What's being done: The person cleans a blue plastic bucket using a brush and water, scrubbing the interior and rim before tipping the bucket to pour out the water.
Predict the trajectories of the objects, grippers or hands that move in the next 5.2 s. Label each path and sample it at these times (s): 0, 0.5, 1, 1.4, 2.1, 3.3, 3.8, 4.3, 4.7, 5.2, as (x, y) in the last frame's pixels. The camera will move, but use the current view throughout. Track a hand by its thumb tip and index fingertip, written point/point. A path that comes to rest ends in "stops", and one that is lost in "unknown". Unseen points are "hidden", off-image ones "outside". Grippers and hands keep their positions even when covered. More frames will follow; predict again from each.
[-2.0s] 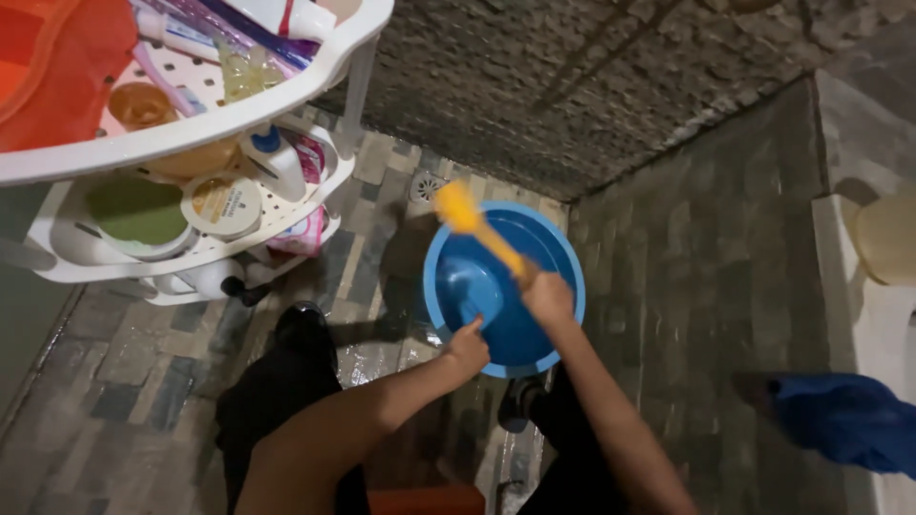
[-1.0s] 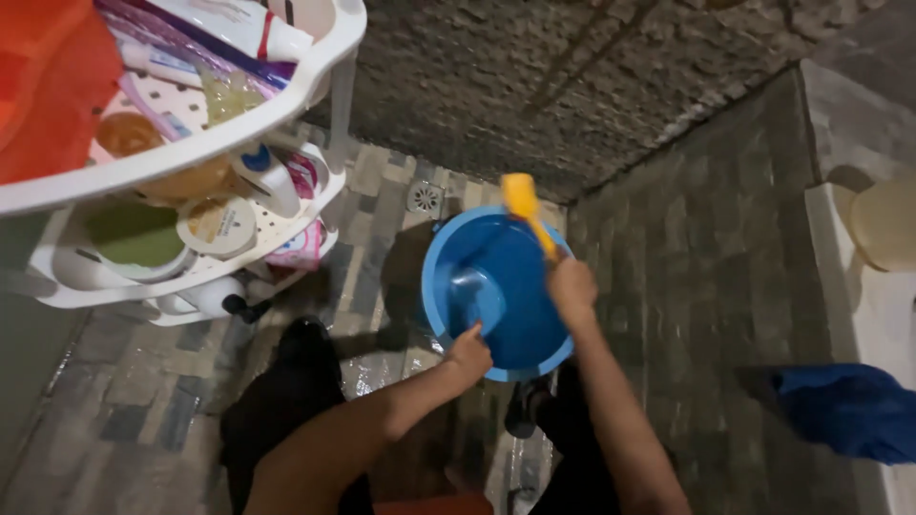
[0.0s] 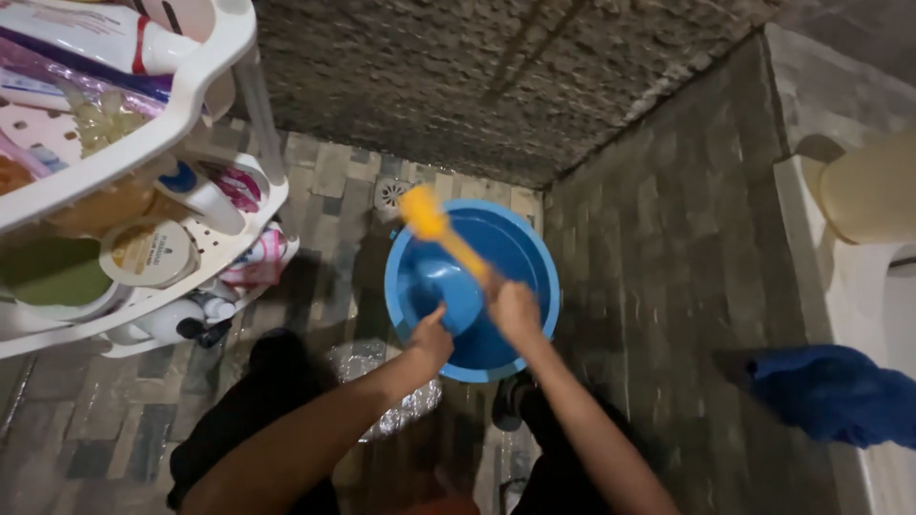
yellow long-handled scrub brush: (474, 265) (532, 253) (498, 250) (489, 241) (482, 249) (530, 255) (489, 269) (532, 275) (475, 272) (470, 276)
left hand: (432, 350)/(431, 349) (464, 360)/(464, 359) (442, 361)/(442, 358) (453, 359)/(451, 356) (450, 343)/(448, 340) (452, 366)/(452, 361) (458, 361)/(458, 357) (453, 357)/(459, 347) (432, 332)/(431, 326) (445, 356)/(443, 354)
right hand: (489, 292)/(491, 277) (533, 264)/(537, 252) (497, 271)/(505, 257) (485, 266)/(493, 250) (487, 271)/(499, 265) (529, 272)/(541, 258) (498, 290)/(503, 272) (532, 283)/(536, 268) (481, 287)/(476, 278) (485, 288)/(485, 270)

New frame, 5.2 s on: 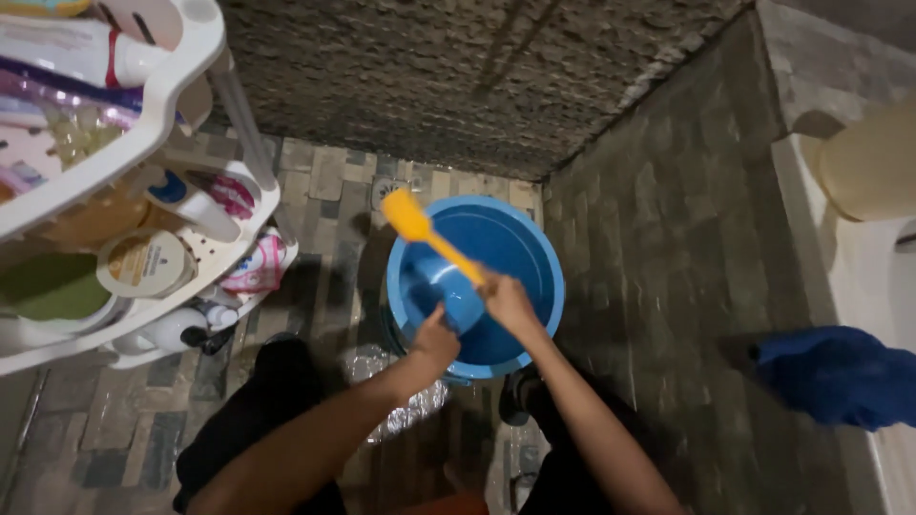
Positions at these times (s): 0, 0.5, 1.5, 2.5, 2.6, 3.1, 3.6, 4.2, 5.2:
blue plastic bucket: (475, 288) (470, 276) (465, 271) (464, 272) (463, 267) (458, 255) (449, 252) (453, 251) (464, 256)
yellow long-handled scrub brush: (467, 267) (519, 240) (490, 256) (465, 261) (489, 251) (482, 278) (420, 322) (445, 275) (504, 230)
left hand: (447, 348)/(446, 347) (465, 350)/(463, 351) (410, 286)/(405, 283) (394, 263)/(393, 264) (394, 265)/(392, 268) (417, 291)/(416, 283) (359, 239)/(363, 228) (369, 241)/(375, 237) (385, 254)/(385, 243)
right hand: (482, 278)/(482, 261) (522, 261)/(529, 267) (499, 280)/(508, 261) (479, 280)/(483, 259) (497, 274)/(498, 257) (484, 286)/(476, 277) (426, 316)/(415, 318) (452, 279)/(439, 279) (495, 243)/(502, 237)

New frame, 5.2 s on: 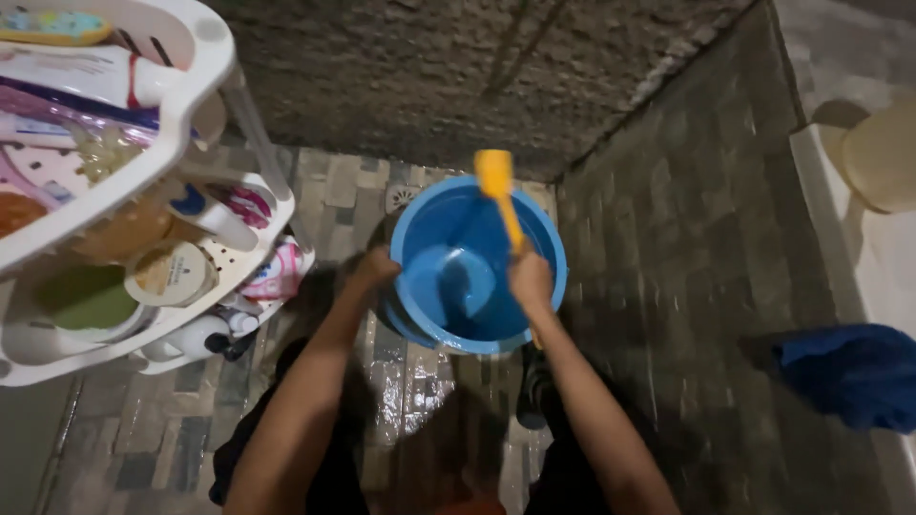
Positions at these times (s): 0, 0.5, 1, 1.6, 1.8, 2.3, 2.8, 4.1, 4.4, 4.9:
blue plastic bucket: (475, 265) (472, 259) (411, 272) (426, 277) (435, 281) (441, 271) (446, 269) (472, 259) (471, 257) (471, 251)
yellow long-handled scrub brush: (515, 239) (574, 250) (576, 313) (486, 365) (453, 402) (489, 381) (460, 392) (519, 359) (510, 368) (490, 370)
left hand: (397, 264)/(396, 253) (403, 256)/(382, 228) (389, 244)/(403, 203) (458, 321)/(479, 289) (469, 322)/(493, 294) (496, 313)/(512, 294) (455, 327)/(454, 328) (499, 312)/(503, 303) (444, 312)/(441, 311) (459, 317)/(463, 308)
right hand: (507, 252)/(514, 245) (574, 257)/(572, 251) (589, 323)/(582, 307) (495, 395)/(498, 396) (462, 421)/(462, 408) (489, 402)/(491, 400) (467, 397)/(467, 389) (521, 367)/(532, 383) (509, 375)/(508, 356) (497, 390)/(496, 385)

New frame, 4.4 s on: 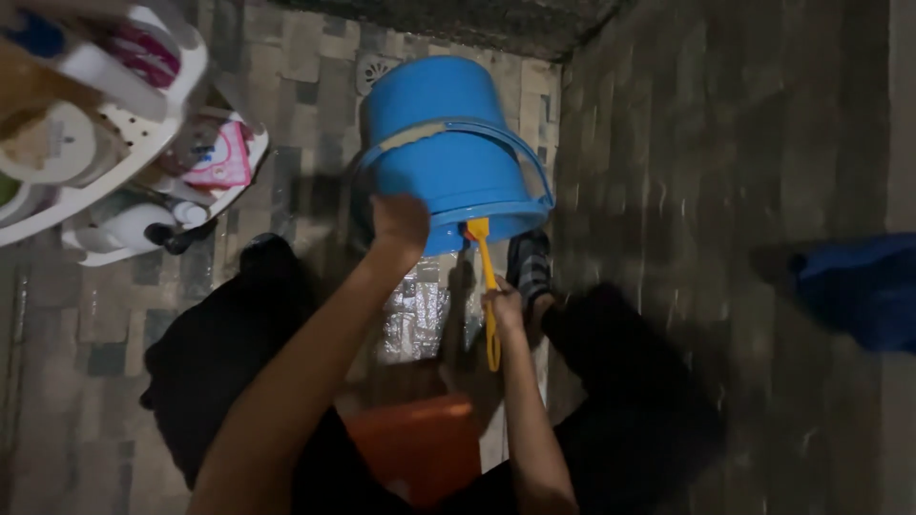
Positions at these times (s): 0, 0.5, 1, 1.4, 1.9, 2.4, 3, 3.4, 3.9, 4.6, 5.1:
blue plastic bucket: (448, 154) (448, 147) (421, 164) (429, 164) (399, 169) (427, 162) (430, 158) stops
yellow long-handled scrub brush: (490, 282) (469, 283) (462, 292) (446, 301) (475, 292) (445, 305) (492, 280) (489, 281) (459, 301) (452, 310) (494, 281)
left hand: (416, 217)/(413, 217) (431, 222)/(437, 213) (469, 230)/(470, 229) (447, 225)/(451, 224) (464, 223)/(463, 218) (429, 224)/(431, 215) (442, 221)/(449, 204) stops
right hand: (488, 289)/(489, 271) (475, 304)/(475, 299) (466, 314)/(468, 303) (444, 314)/(451, 319) (473, 306)/(479, 299) (443, 317)/(444, 302) (498, 294)/(498, 301) (491, 301)/(494, 293) (458, 311)/(458, 307) (450, 306)/(451, 298) (492, 294)/(501, 299)

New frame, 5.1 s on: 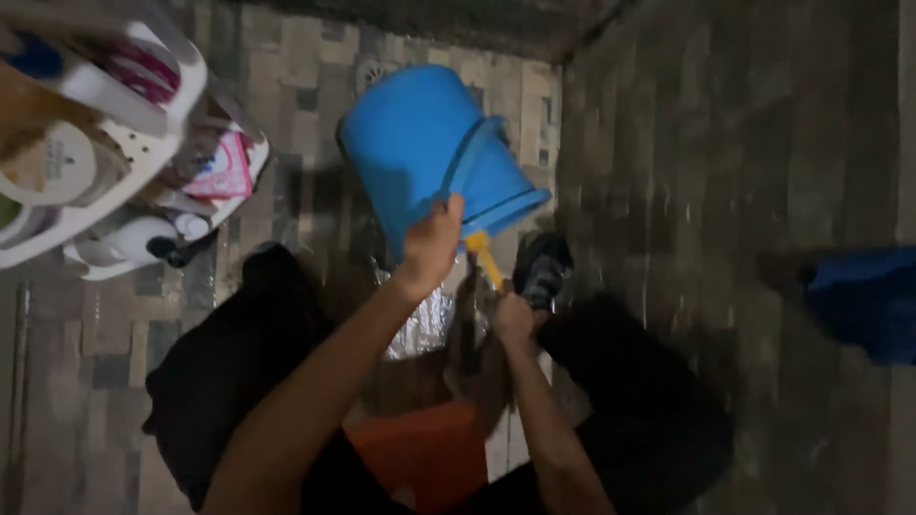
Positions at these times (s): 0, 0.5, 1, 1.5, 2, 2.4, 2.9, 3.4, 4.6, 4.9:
blue plastic bucket: (434, 159) (435, 158) (440, 156) (440, 153) (450, 149) (448, 157) (443, 156) (446, 152) (430, 185) (427, 180)
yellow long-handled scrub brush: (497, 282) (476, 294) (462, 308) (470, 303) (468, 305) (450, 311) (471, 293) (442, 305) (471, 320) (474, 320)
left hand: (449, 222)/(454, 209) (452, 221)/(456, 207) (454, 221)/(460, 205) (460, 215)/(463, 203) (474, 222)/(480, 187) (446, 243)/(464, 192) (461, 197)/(486, 175) (472, 198)/(501, 169) (461, 236)/(482, 204) (460, 227)/(482, 202)
right hand: (495, 295)/(504, 300) (474, 305)/(480, 309) (455, 307)/(458, 303) (465, 307)/(466, 304) (466, 310)/(463, 301) (451, 318)/(446, 315) (470, 317)/(478, 304) (450, 307)/(446, 309) (465, 348)/(464, 333) (473, 328)/(467, 327)

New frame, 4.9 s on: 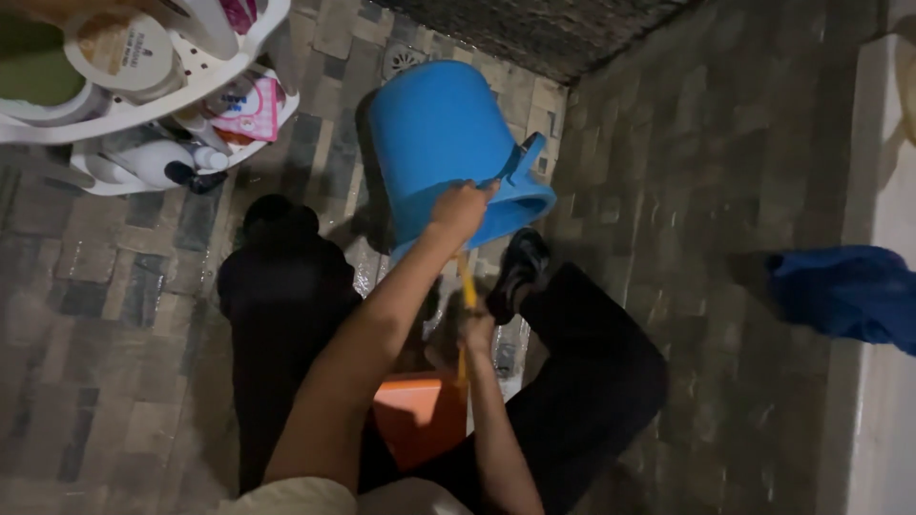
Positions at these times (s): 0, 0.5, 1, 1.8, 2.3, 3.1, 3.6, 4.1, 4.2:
blue plastic bucket: (451, 154) (449, 154) (454, 151) (403, 190) (382, 203) (402, 175) (442, 134) (438, 89) (436, 79)
yellow long-handled scrub brush: (469, 298) (465, 284) (471, 285) (438, 274) (379, 268) (400, 186) (365, 221) (339, 213) (361, 222)
left hand: (476, 201)/(497, 181) (484, 204)/(502, 182) (494, 200)/(503, 187) (438, 246)/(394, 214) (390, 236)/(395, 228) (391, 198)/(411, 176) (373, 225)/(374, 191) (350, 219)/(349, 185) (362, 218)/(362, 186)
right hand: (468, 304)/(462, 304) (459, 311)/(463, 298) (466, 290)/(467, 277) (430, 308)/(473, 267) (460, 230)/(472, 190) (452, 226)/(460, 215) (464, 192)/(472, 177) (433, 126)/(456, 116) (425, 106)/(447, 102)

